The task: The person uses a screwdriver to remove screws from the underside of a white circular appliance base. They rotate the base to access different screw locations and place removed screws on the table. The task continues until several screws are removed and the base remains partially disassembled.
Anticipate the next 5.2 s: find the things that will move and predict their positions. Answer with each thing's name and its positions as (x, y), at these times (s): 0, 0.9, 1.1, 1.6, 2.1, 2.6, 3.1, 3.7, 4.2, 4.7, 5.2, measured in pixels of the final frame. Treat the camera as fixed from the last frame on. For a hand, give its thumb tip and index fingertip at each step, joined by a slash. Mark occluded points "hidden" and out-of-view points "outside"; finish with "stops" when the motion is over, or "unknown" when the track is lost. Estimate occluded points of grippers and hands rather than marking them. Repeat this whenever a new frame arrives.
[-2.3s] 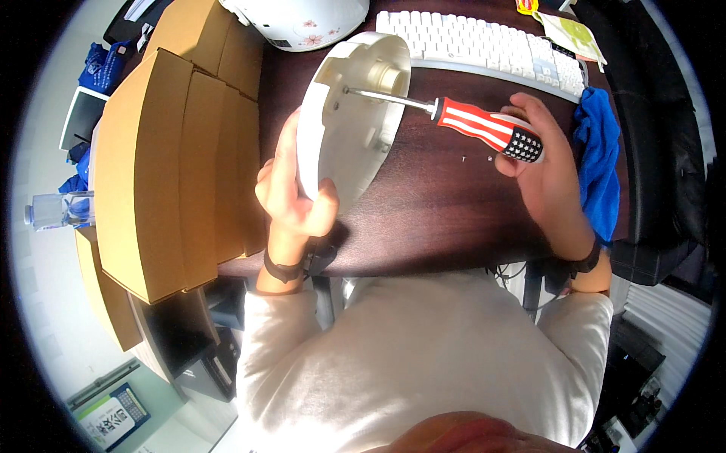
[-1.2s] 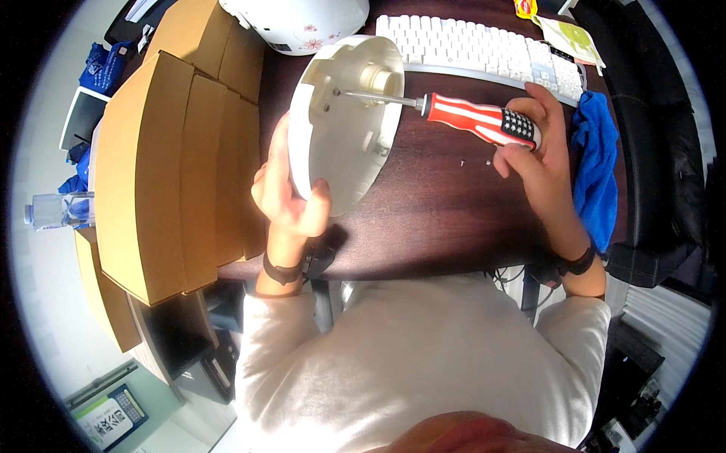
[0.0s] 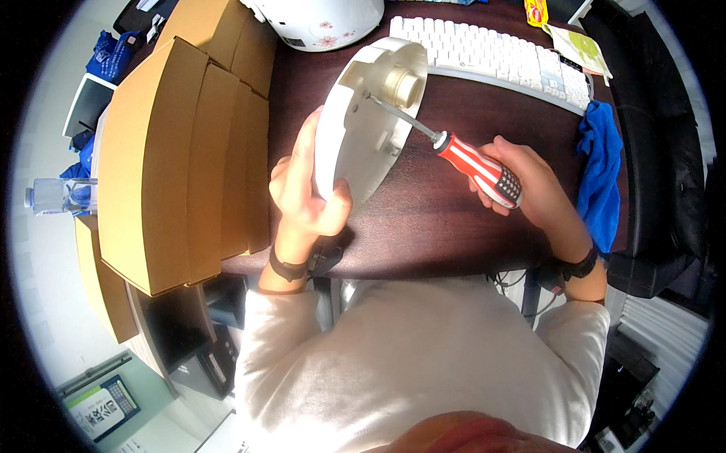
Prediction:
white round plastic appliance base: (370, 120) (374, 120) (368, 122) (355, 120) (358, 124) (367, 130) (367, 133) (369, 135) (369, 136) (364, 128) (372, 127)
screwdriver with American flag handle: (453, 148) (470, 152) (482, 150) (519, 164) (538, 163) (447, 151) (441, 138) (440, 152) (446, 148) (440, 151) (449, 161)
small silver screw: (368, 95) (400, 97) (423, 99) (476, 124) (515, 115) stops
small silver screw: (355, 109) (360, 109) (352, 107) (326, 100) (327, 102) hidden hidden (353, 112) (352, 115) (345, 113) (357, 113)
left hand: (340, 180)/(312, 112) (350, 177)/(315, 112) (339, 173)/(308, 111) (311, 159)/(286, 107) (309, 162)/(291, 106) (320, 172)/(303, 110) (323, 177)/(306, 113) (326, 180)/(309, 116) (326, 183)/(307, 118) (326, 182)/(303, 116) (339, 185)/(312, 115)
right hand: (491, 144)/(470, 165) (491, 176)/(484, 181) (499, 170)/(494, 176) (532, 177)/(531, 175) (549, 179)/(549, 174) (500, 182)/(489, 150) (492, 170)/(482, 145) (497, 185)/(490, 151) (499, 182)/(493, 153) (491, 187)/(483, 159) (490, 205)/(493, 173)

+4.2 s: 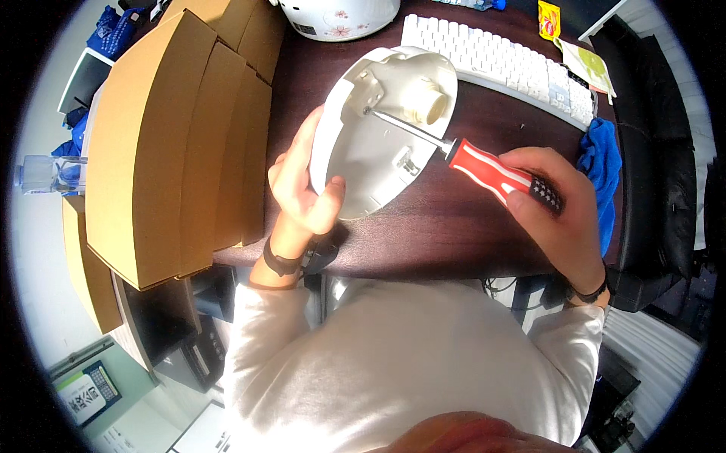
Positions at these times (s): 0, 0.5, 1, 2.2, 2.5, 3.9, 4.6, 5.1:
white round plastic appliance base: (382, 133) (378, 124) (387, 124) (396, 123) (397, 122) (388, 118) stops
screwdriver with American flag handle: (463, 154) (455, 156) (464, 167) (468, 169) (462, 172) (465, 155) (450, 165) (460, 157)
small silver screw: (366, 110) (360, 107) (376, 108) (393, 123) (392, 122) (373, 111) stops
left hand: (333, 178)/(319, 108) (332, 177)/(315, 106) (346, 181)/(325, 105) (357, 182)/(344, 117) (358, 182)/(344, 117) (347, 176)/(330, 108) (356, 175)/(335, 111) (350, 176)/(331, 110)
right hand: (512, 194)/(509, 164) (502, 197)/(496, 168) (500, 214)/(507, 184) (494, 199)/(507, 175) (510, 187)/(490, 189) (535, 180)/(528, 147) (507, 171)/(483, 166) (533, 170)/(508, 161)

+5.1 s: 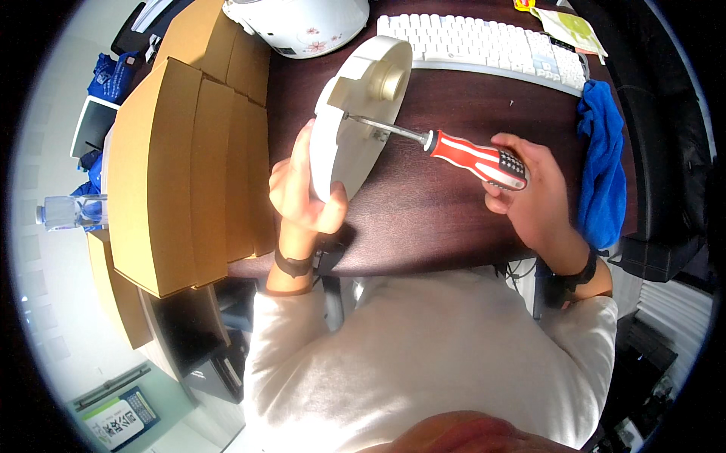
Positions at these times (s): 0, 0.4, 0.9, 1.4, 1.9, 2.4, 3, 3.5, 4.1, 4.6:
white round plastic appliance base: (358, 118) (357, 118) (356, 117) (355, 117) (360, 119) (364, 119) (370, 117) (373, 119) (373, 118) (356, 123)
screwdriver with American flag handle: (441, 144) (440, 142) (435, 152) (435, 153) (444, 152) (447, 156) (445, 164) (444, 174) (451, 172) (511, 148)
small silver screw: (346, 116) (345, 115) (342, 114) (343, 116) (352, 119) (358, 119) (366, 119) (370, 123) (375, 122) (447, 108)
left hand: (334, 179)/(304, 122) (335, 178)/(303, 124) (331, 179)/(301, 124) (330, 181)/(302, 124) (336, 183)/(306, 123) (345, 184)/(314, 125) (336, 180)/(316, 120) (342, 181)/(321, 122) (343, 181)/(320, 123) (304, 158)/(285, 105)
right hand: (517, 143)/(492, 139) (512, 146)/(496, 127) (494, 148)/(465, 150) (502, 146)/(469, 157) (506, 151)/(480, 168) (502, 162)/(478, 164) (496, 166)/(469, 174) (482, 191)/(462, 190) (486, 183)/(471, 191) (537, 164)/(533, 157)

